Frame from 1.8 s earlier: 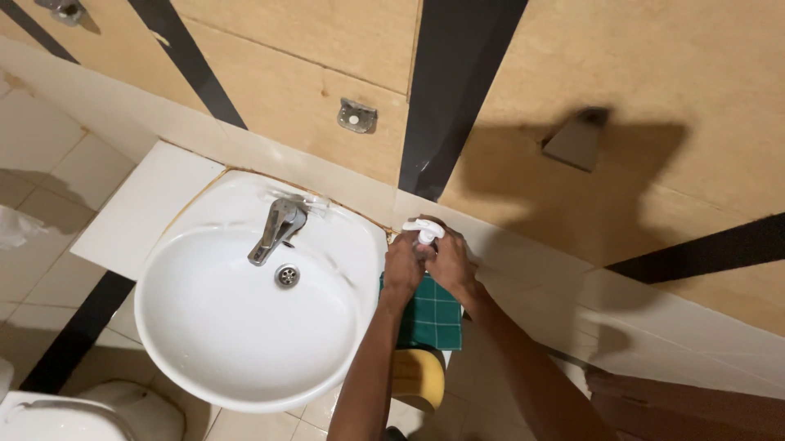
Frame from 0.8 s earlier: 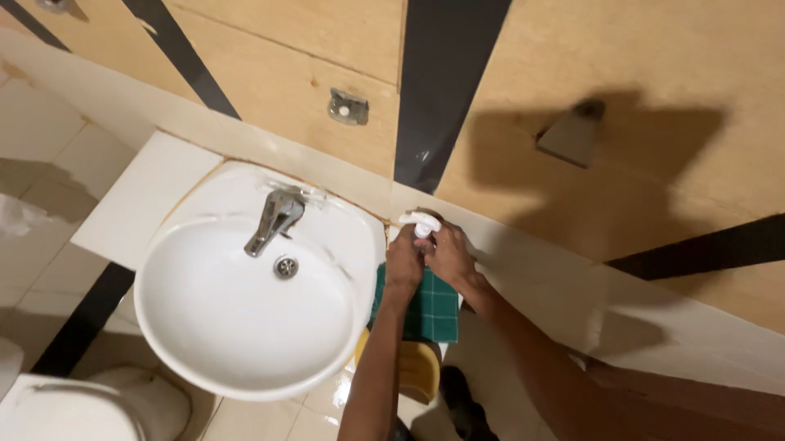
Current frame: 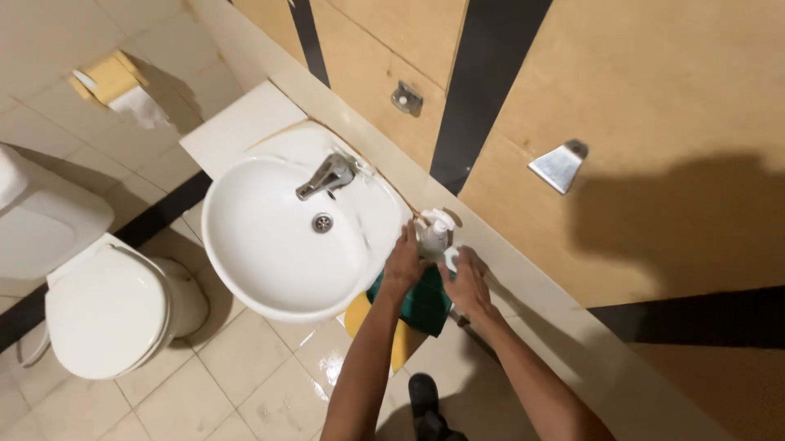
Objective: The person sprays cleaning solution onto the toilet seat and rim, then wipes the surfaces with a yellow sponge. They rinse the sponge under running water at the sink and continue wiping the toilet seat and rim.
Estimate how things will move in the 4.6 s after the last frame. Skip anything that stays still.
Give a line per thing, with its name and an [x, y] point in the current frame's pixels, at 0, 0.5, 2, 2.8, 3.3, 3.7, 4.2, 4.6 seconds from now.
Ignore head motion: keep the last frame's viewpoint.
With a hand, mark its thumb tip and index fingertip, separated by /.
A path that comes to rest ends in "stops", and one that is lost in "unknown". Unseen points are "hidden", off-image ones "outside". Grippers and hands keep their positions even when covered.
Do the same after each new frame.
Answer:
white toilet lid: [107, 311] [107, 311] [107, 311] [107, 311] [107, 311] [107, 311] [109, 282] [100, 282]
left hand: [429, 264]/[407, 221] [373, 303]/[365, 267] [3, 374]/outside outside [52, 352]/[45, 333] [111, 338]/[104, 325] [115, 334]/[114, 319] [111, 338]/[108, 318]
right hand: [441, 263]/[458, 250] [404, 297]/[417, 260] [65, 324]/[63, 273] [7, 286]/outside [84, 316]/[89, 283] [141, 317]/[137, 298] [145, 309]/[130, 300] [139, 309]/[124, 302]

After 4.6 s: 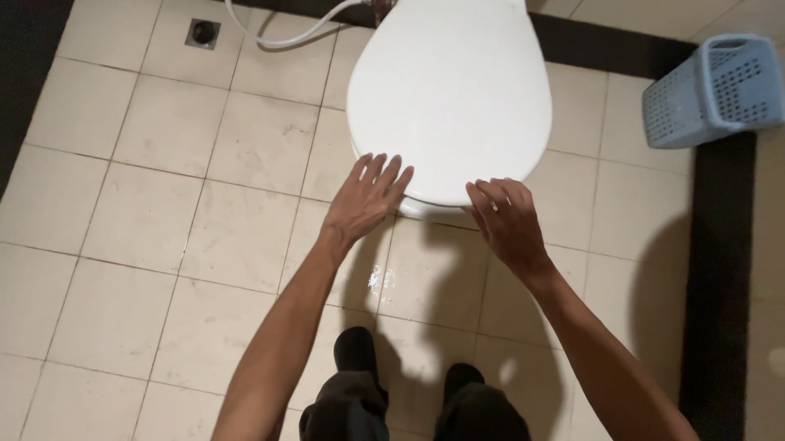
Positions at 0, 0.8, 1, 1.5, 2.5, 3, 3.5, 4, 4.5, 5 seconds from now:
white toilet lid: [449, 100] [462, 64] [457, 40] outside outside outside outside outside outside outside
left hand: [387, 192]/[408, 164] [397, 83]/[405, 88] [407, 28]/[416, 31] outside outside outside outside outside outside outside
right hand: [468, 208]/[470, 186] [528, 89]/[527, 101] [541, 21]/[540, 29] outside outside outside outside outside outside outside

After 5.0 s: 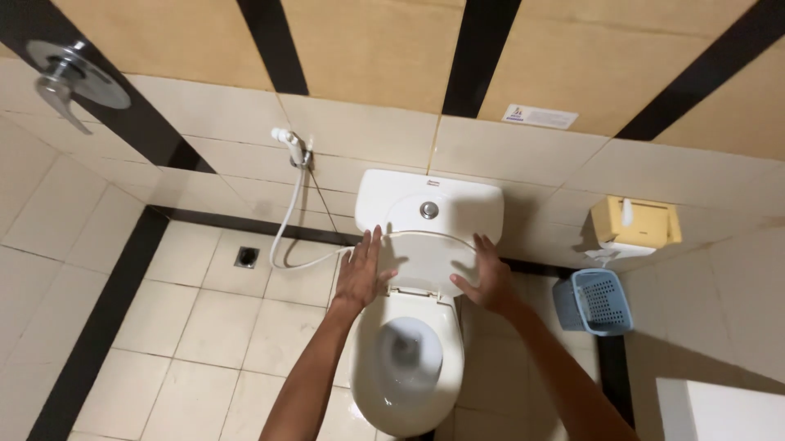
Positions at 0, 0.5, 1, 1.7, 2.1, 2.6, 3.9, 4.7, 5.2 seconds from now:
left hand: [396, 274]/[376, 227] [371, 339]/[355, 277] [339, 428]/[316, 354] outside/[318, 369] outside/[322, 433] outside outside outside outside
right hand: [454, 277]/[476, 236] [439, 356]/[486, 297] outside/[521, 375] outside/[582, 422] outside outside outside outside outside

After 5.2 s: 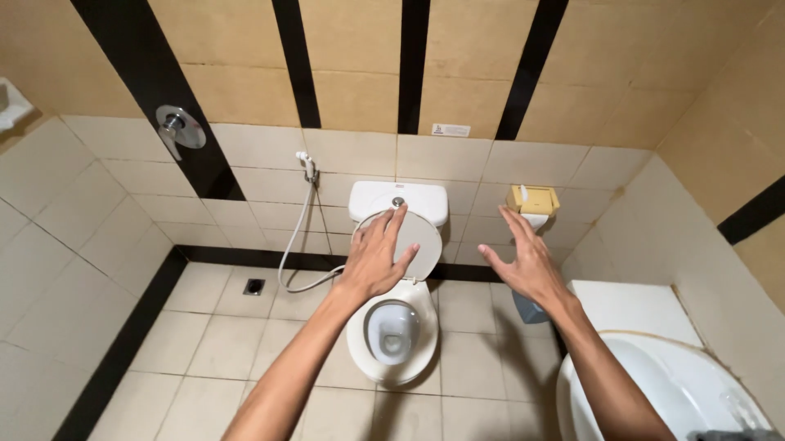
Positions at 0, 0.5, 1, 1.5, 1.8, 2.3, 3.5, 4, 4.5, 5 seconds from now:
left hand: [415, 247]/[401, 204] [443, 306]/[436, 256] [540, 424]/[550, 363] outside outside outside outside outside outside outside
right hand: [482, 250]/[505, 205] [487, 293]/[513, 253] outside/[677, 427] outside outside outside outside outside outside outside

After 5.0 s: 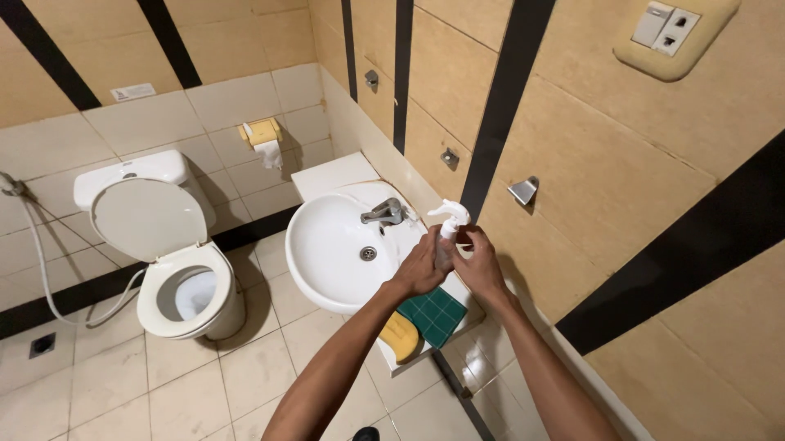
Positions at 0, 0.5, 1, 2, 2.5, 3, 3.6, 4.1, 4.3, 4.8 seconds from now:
clear spray bottle with white trigger: [446, 238] [449, 237] [432, 241] [200, 248] [108, 258] [124, 218] [146, 206] [164, 203] [170, 204] [151, 227]
left hand: [453, 262]/[443, 225] [455, 262]/[442, 223] [438, 265]/[427, 229] [232, 276]/[204, 254] [148, 286]/[121, 264] [152, 242]/[122, 224] [168, 220]/[148, 215] [183, 219]/[168, 211] [187, 219]/[172, 211] [173, 241]/[155, 235]
right hand: [443, 241]/[454, 233] [445, 242]/[456, 231] [428, 247]/[436, 235] [183, 255]/[206, 236] [79, 249]/[94, 226] [106, 212]/[117, 200] [130, 200]/[143, 201] [147, 195]/[159, 196] [156, 195]/[169, 203] [133, 219]/[145, 219]

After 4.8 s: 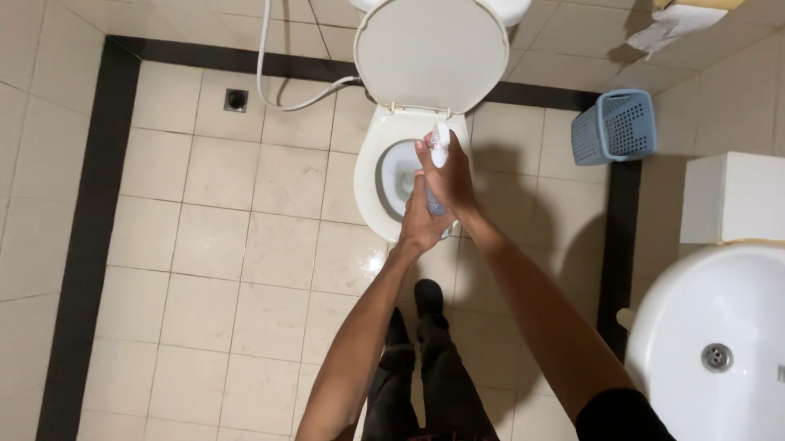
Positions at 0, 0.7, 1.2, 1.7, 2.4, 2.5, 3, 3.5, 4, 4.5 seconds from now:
clear spray bottle with white trigger: [438, 169] [451, 176] [487, 169] [454, 180] [437, 197] [433, 203] [436, 207] [452, 213] [473, 218] [487, 233]
left hand: [460, 210]/[427, 169] [469, 221]/[442, 175] [499, 217]/[470, 169] [471, 220]/[451, 184] [461, 231]/[432, 201] [457, 235]/[429, 208] [455, 238]/[430, 209] [469, 244]/[446, 213] [485, 253]/[466, 229] [502, 263]/[489, 242]
right hand: [418, 143]/[426, 138] [435, 147]/[443, 148] [475, 137]/[478, 154] [439, 156]/[447, 158] [420, 175]/[425, 176] [415, 182]/[421, 183] [420, 179]/[429, 198] [438, 182]/[446, 194] [460, 189]/[465, 197] [476, 202]/[480, 218]

